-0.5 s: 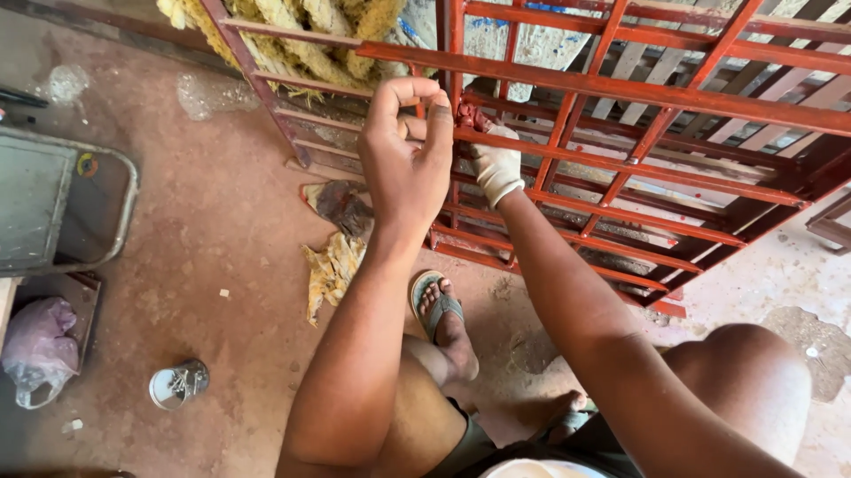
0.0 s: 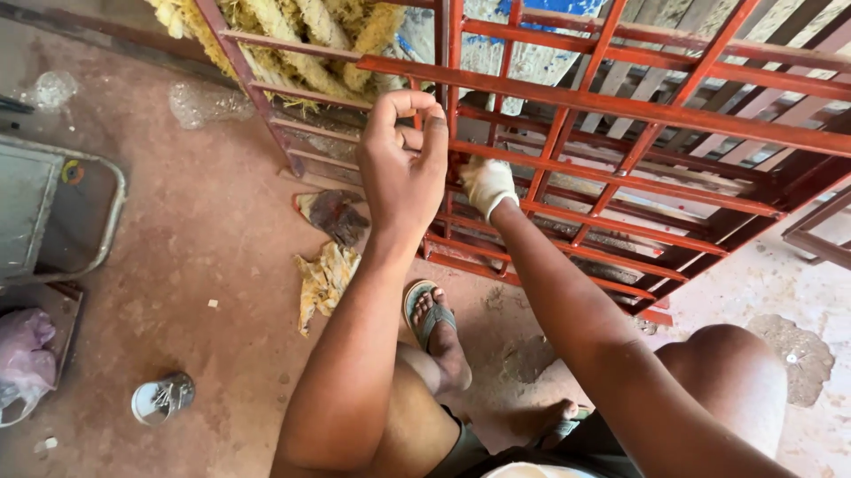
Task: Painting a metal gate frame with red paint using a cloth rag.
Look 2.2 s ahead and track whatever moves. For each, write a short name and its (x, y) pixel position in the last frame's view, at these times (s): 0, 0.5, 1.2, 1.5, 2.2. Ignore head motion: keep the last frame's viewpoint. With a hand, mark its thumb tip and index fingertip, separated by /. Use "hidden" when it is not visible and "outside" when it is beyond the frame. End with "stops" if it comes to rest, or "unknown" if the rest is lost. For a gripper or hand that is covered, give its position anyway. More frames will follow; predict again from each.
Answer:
red paint-soaked rag: (459, 174) (460, 164) (454, 161) (459, 159) (462, 106)
left hand: (440, 108)/(430, 100) (432, 106)/(424, 94) (422, 110)/(413, 95) (416, 111)/(407, 96) (408, 105)/(397, 93)
right hand: (482, 181)/(478, 168) (477, 177)/(475, 168) (449, 148)/(466, 167) (458, 168)/(467, 179) (455, 138)/(449, 121)

